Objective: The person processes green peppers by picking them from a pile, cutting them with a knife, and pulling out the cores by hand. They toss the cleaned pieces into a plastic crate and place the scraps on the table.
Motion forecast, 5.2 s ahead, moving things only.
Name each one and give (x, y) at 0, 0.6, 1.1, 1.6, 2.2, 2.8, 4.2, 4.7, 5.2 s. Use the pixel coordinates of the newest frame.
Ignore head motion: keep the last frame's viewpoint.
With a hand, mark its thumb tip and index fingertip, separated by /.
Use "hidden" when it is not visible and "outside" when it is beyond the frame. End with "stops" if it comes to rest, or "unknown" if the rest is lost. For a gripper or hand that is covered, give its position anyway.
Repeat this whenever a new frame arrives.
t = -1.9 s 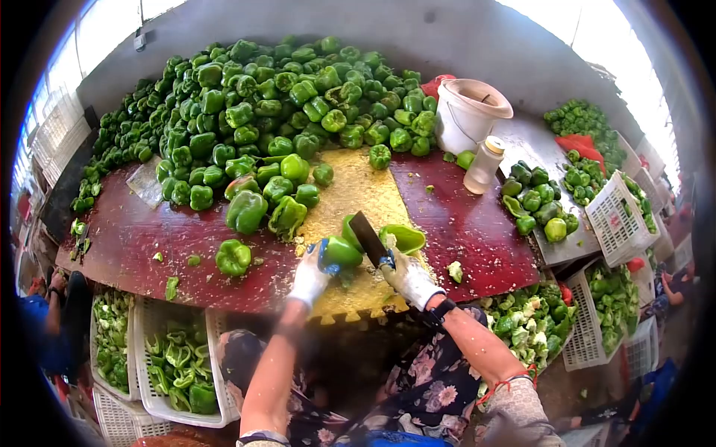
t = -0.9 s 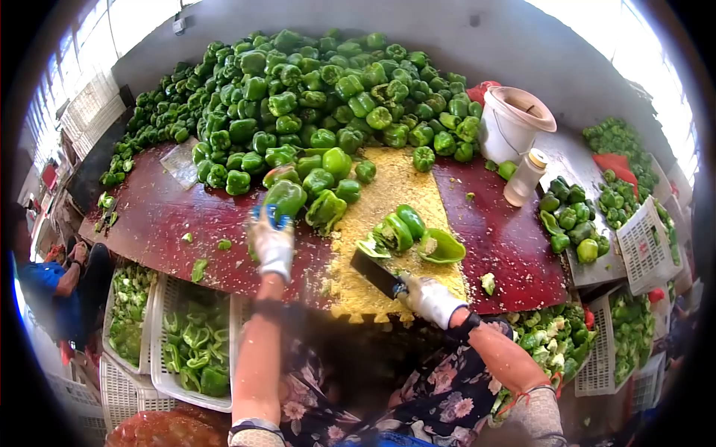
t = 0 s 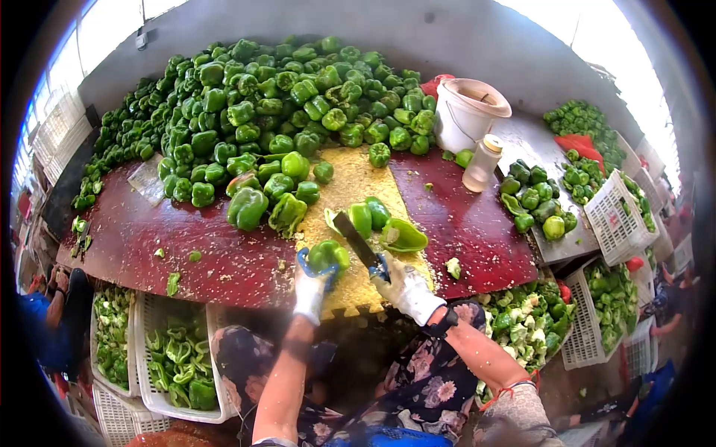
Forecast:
cleaver with wooden handle: (358, 242) (339, 252) (356, 240) (334, 268) (341, 244) hidden (467, 241) stops
large green pepper, later a half: (247, 209) (247, 209) (253, 201) (242, 234) (323, 255) (322, 253) (336, 253) (326, 272) (331, 272)
round green pepper, later a half: (328, 258) (328, 252) (337, 252) (333, 248) (349, 218) stops
left hand: (334, 265)/(312, 247) (325, 262)/(313, 249) (265, 214)/(238, 180) (233, 222)/(235, 216) (319, 243)/(299, 223) (314, 256)/(309, 239) (344, 270)/(321, 235) (327, 265)/(327, 238) (313, 251)/(331, 242)
right hand: (374, 274)/(384, 252) (354, 273)/(361, 263) (368, 257)/(376, 247) (354, 288)/(360, 275) (361, 268)/(360, 256) (341, 284)/(342, 271) (340, 250)/(335, 243) (341, 279)/(329, 264) (354, 268)/(348, 253)

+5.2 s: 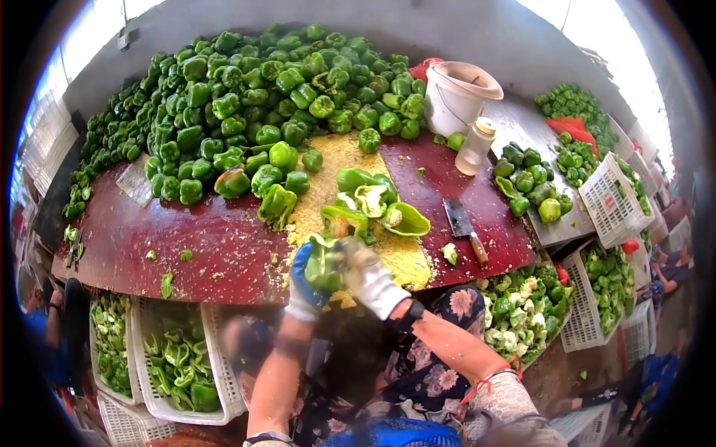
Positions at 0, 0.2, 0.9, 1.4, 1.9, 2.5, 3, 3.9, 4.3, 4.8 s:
large green pepper, later a half: (324, 264) (318, 257) (342, 250) (297, 267) (180, 324) hidden hidden hidden hidden hidden
large green pepper half: (345, 220) (345, 220) (345, 220) (345, 220) (345, 220) (345, 220) (341, 229) (314, 243) (314, 262) (314, 283)
left hand: (305, 244)/(323, 233) (290, 241)/(307, 226) (269, 251)/(288, 249) (294, 263)/(307, 246) (151, 324)/(164, 298) (113, 319)/(130, 293) (287, 242)/(296, 239) (300, 245)/(311, 229) (303, 250)/(299, 228) (322, 273)/(318, 253)
right hand: (348, 258)/(342, 243) (365, 251)/(367, 222) (357, 249)/(356, 236) (329, 272)/(316, 253) (271, 286)/(259, 277) (327, 261)/(318, 251) (355, 224)/(350, 201) (322, 271)/(329, 226) (318, 288)/(313, 236) (316, 295)/(311, 249)

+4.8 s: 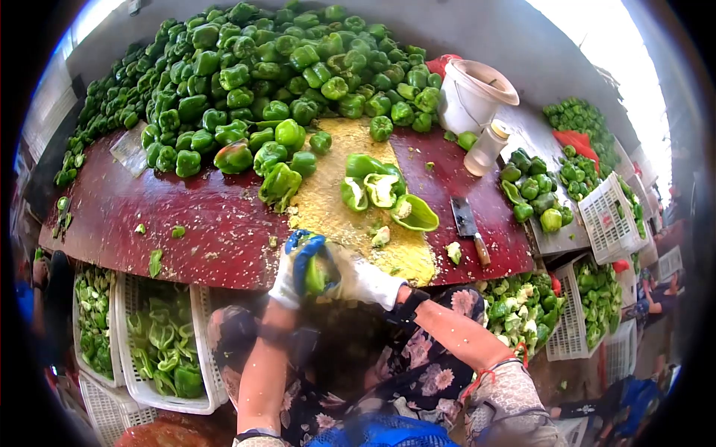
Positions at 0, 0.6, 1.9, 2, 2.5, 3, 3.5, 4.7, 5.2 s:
large green pepper half: (317, 272) (306, 251) (64, 362) hidden hidden hidden hidden hidden hidden
hollow light green pepper half: (414, 212) (414, 212) (414, 212) (414, 212) (414, 212) (413, 212) (347, 242) (310, 244) (313, 246)
green pepper piece with pale core: hidden (354, 219) (368, 217) stops
left hand: (325, 262)/(324, 241) (274, 230)/(293, 225) (67, 383)/(59, 338) (65, 369)/(68, 334) (265, 217)/(282, 213) (321, 237)/(334, 237) (346, 255)/(347, 229) (320, 229)/(305, 221) (300, 231)/(302, 223)
right hand: (319, 286)/(318, 235) (364, 226)/(365, 192) (329, 289)/(318, 276) (336, 289)/(328, 280) (428, 228)/(428, 225) (427, 206)/(428, 192) (347, 266)/(355, 225) (336, 259)/(336, 238) (393, 227)/(399, 207)

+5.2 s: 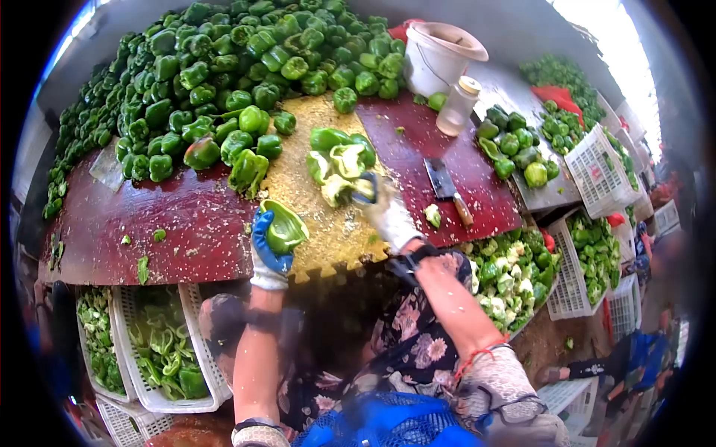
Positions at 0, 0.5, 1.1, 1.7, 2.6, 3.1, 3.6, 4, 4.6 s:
green pepper half with white core: (349, 160) (349, 160) (349, 160) (368, 166) (319, 215) (314, 234) (308, 218) (297, 218) (297, 213)
green pepper piece with pale core: (338, 191) (309, 202) hidden hidden hidden hidden hidden hidden hidden
left hand: (268, 213)/(270, 205) (255, 216)/(256, 201) (250, 223)/(259, 214) (269, 221)/(277, 214) (294, 215)/(298, 210) (289, 216)/(299, 213) (294, 213)/(293, 205) (276, 216)/(286, 204) (287, 219)/(297, 208)
right hand: (362, 196)/(367, 175) (300, 216)/(303, 201) (292, 203)/(298, 173) (375, 169)/(380, 152) (327, 214)/(321, 188) (320, 218)/(311, 201) (313, 202)/(315, 196) (295, 217)/(303, 197) (287, 223)/(291, 198)

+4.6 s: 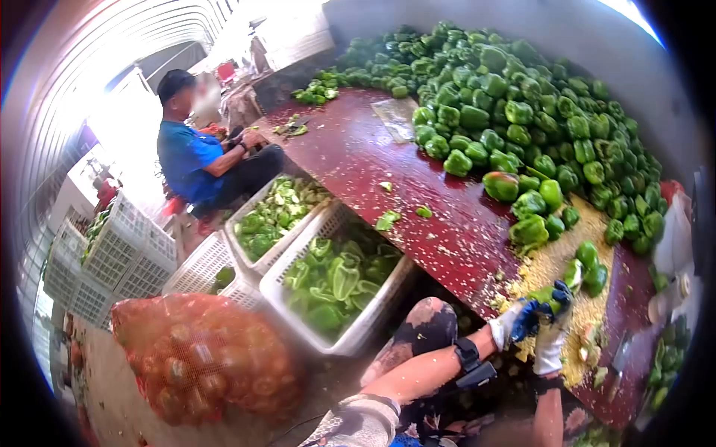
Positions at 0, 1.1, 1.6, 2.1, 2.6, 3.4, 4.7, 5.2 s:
round green pepper, later a half: (573, 275) (573, 275) (573, 275) (573, 275) (561, 277) (514, 312) (518, 316) (530, 316)
green pepper half with white core: (545, 298) (553, 313) (605, 298) (521, 288) hidden hidden hidden hidden
left hand: (536, 297)/(547, 295) (542, 320)/(546, 303) (543, 319)/(547, 283) (512, 273)/(519, 272) (502, 259)/(514, 259) (525, 309)/(529, 294) (527, 293)/(536, 280) (532, 289)/(548, 272)
right hand: (544, 303)/(557, 288) (548, 316)/(558, 297) (598, 298)/(611, 284) (562, 294)/(574, 274) (566, 284)/(574, 274) (525, 324)/(533, 303) (529, 333)/(540, 302) (557, 322)/(575, 300)

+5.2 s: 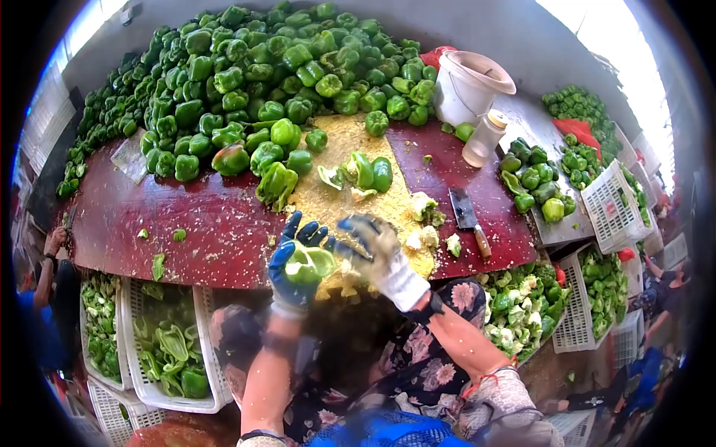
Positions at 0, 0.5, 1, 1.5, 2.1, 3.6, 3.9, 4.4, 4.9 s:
round green pepper, later a half: (309, 263) (303, 273) (317, 277) (306, 254) hidden hidden hidden hidden hidden
dark green pepper half: (381, 174) (381, 174) (381, 174) (381, 174) (381, 174) (372, 177) (388, 165) (369, 162) (307, 230)
left hand: (286, 241)/(298, 212) (293, 246)/(304, 217) (306, 252)/(317, 236) (286, 243)/(300, 226) (274, 249)/(286, 238) (319, 237)/(318, 227) (297, 235)/(300, 228) (302, 236)/(305, 231) (282, 228)/(294, 213)
right hand: (341, 248)/(343, 217) (327, 271)/(310, 249) (337, 272)/(327, 262) (323, 269)/(322, 234) (298, 207)/(315, 177) (372, 180)/(377, 153) (385, 168)/(385, 152) (374, 154)/(392, 153) (325, 221)/(324, 209)

